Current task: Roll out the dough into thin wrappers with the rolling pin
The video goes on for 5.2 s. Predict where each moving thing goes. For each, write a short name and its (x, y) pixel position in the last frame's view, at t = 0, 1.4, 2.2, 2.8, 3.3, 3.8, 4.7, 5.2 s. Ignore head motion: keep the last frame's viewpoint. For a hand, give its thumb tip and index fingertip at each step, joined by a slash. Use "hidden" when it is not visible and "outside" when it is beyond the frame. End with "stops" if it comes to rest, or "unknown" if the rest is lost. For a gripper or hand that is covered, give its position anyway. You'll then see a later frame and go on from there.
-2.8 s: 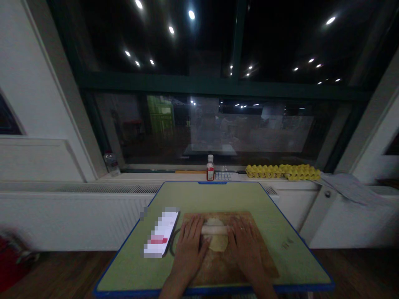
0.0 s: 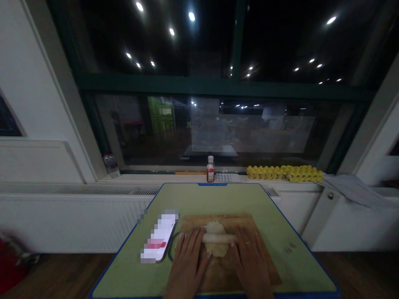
left hand: (206, 253)/(205, 229) (209, 242)/(207, 221) (209, 247)/(207, 224) (208, 274)/(207, 245) (209, 245)/(208, 225) (206, 259)/(207, 234) (208, 253)/(209, 230) (209, 271)/(209, 244)
right hand: (232, 246)/(234, 230) (233, 236)/(234, 222) (233, 240)/(235, 225) (235, 260)/(237, 238) (233, 236)/(232, 224) (233, 249)/(236, 230) (234, 243)/(236, 228) (235, 258)/(238, 237)

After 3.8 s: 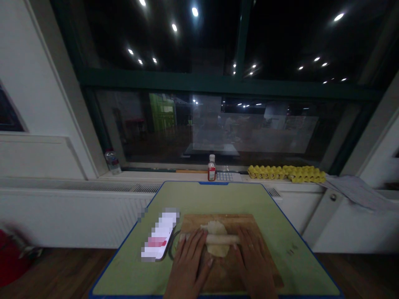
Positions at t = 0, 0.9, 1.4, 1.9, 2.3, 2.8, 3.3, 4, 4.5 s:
left hand: (207, 258)/(208, 233) (209, 252)/(210, 229) (209, 270)/(210, 243) (213, 241)/(210, 223) (211, 274)/(212, 245) (212, 239)/(210, 219) (208, 261)/(208, 235) (199, 243)/(200, 225) (199, 222)/(197, 208)
right hand: (234, 249)/(238, 230) (235, 243)/(237, 228) (236, 258)/(240, 237) (235, 235)/(230, 228) (237, 258)/(240, 237) (235, 231)/(231, 225) (235, 247)/(238, 230) (242, 238)/(237, 227) (248, 229)/(241, 219)

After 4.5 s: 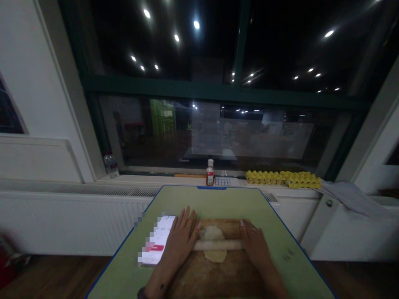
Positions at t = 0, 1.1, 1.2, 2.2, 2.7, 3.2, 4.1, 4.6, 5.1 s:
wooden rolling pin: (217, 245) (216, 261) (217, 263) (218, 247) (220, 265) (219, 264) (219, 258) (219, 251) (219, 258)
left hand: (197, 227)/(195, 212) (198, 257)/(199, 236) (199, 259)/(200, 237) (203, 232)/(203, 217) (203, 260)/(204, 237) (203, 268)/(206, 243) (205, 253)/(207, 240) (204, 242)/(206, 228) (198, 252)/(203, 237)
right hand: (245, 234)/(238, 224) (247, 257)/(238, 244) (249, 260)/(239, 246) (243, 238)/(236, 226) (251, 265)/(239, 245) (247, 258)/(240, 242) (246, 250)/(237, 239) (244, 240)/(236, 229) (243, 247)/(237, 235)

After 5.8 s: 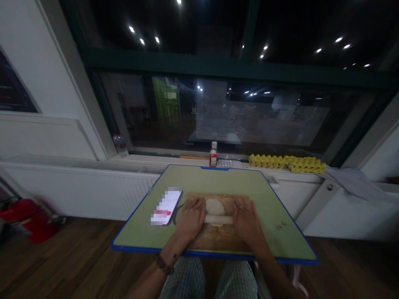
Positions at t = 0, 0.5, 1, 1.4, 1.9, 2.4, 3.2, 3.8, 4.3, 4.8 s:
wooden rolling pin: (218, 219) (217, 207) (216, 203) (215, 199) (215, 199) (216, 199) (215, 199) (215, 200) stops
left hand: (203, 211)/(206, 205) (208, 193)/(205, 185) (210, 190)/(207, 184) (208, 182)/(205, 180) (207, 180)/(205, 181) (207, 181)/(204, 186) (207, 184)/(204, 190) (208, 185)/(203, 190) (208, 187)/(203, 192) (208, 188)/(203, 193)
right hand: (237, 213)/(232, 205) (229, 188)/(231, 183) (221, 186)/(218, 184) (217, 182)/(214, 182) (220, 178)/(217, 179) (221, 179)/(221, 183) (220, 181)/(223, 193) (221, 182)/(224, 192) (220, 184)/(224, 194) (221, 185)/(225, 193)

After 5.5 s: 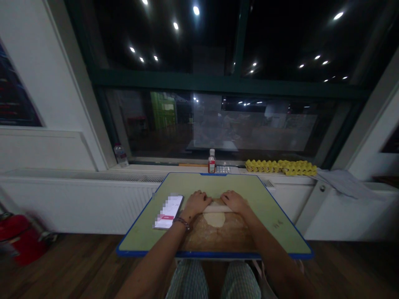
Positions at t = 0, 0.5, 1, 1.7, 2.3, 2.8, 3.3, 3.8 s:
left hand: (210, 200)/(207, 201) (209, 197)/(206, 201) (207, 194)/(205, 198) (207, 195)/(204, 200) (205, 192)/(203, 196) stops
right hand: (223, 197)/(222, 200) (222, 198)/(221, 200) (224, 196)/(223, 198) (225, 196)/(225, 199) (226, 192)/(226, 195) (226, 189)/(226, 193) stops

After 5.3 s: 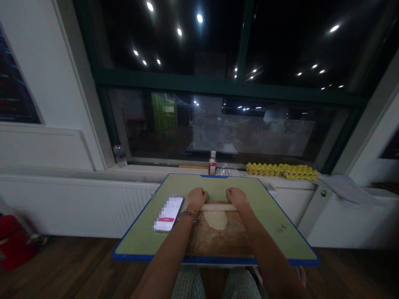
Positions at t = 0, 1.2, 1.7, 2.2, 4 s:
right hand: (228, 191)/(228, 195) (228, 192)/(228, 196) (229, 194)/(228, 198) (233, 194)/(236, 194) unknown

